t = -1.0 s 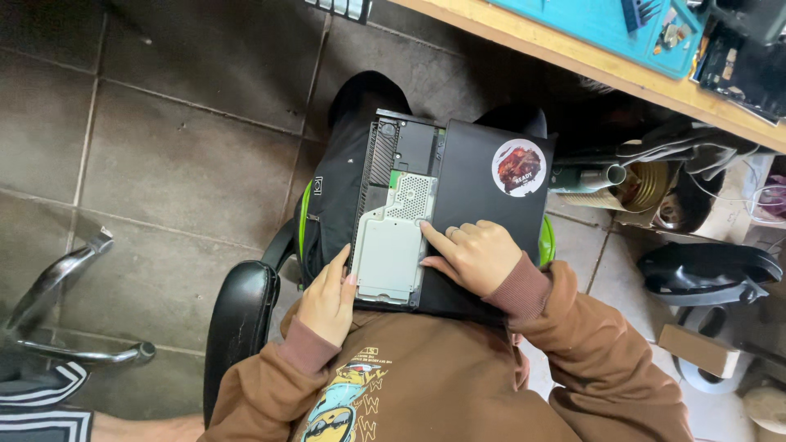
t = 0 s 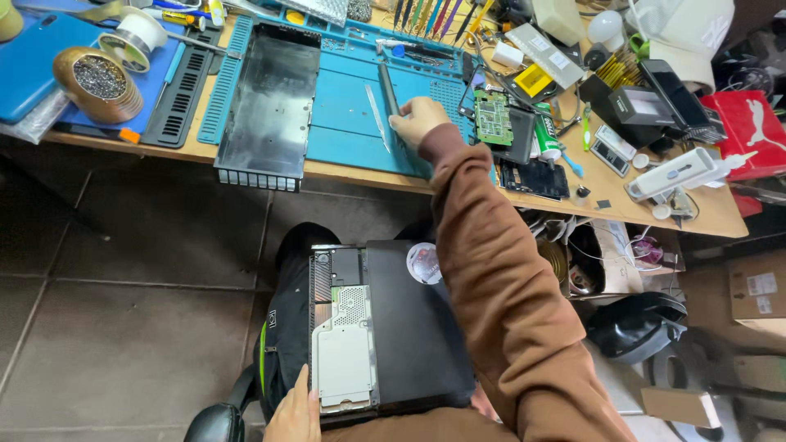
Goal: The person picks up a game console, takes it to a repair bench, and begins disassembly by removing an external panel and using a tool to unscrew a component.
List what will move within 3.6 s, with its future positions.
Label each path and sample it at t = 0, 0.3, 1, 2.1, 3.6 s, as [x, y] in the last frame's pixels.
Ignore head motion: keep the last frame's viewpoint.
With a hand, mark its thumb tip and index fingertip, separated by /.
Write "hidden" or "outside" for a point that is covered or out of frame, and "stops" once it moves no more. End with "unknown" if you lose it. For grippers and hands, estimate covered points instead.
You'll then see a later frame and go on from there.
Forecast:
black electric screwdriver: [388, 91] [411, 187] [402, 231] [387, 232] [365, 233]
left hand: [315, 399]/[306, 371] [317, 415]/[307, 385] [322, 407]/[312, 377] [325, 412]/[314, 380] [329, 312]/[319, 298]
right hand: [389, 122]/[400, 122] [395, 224]/[401, 206] [376, 253]/[386, 243] [359, 250]/[369, 243] [352, 257]/[347, 245]

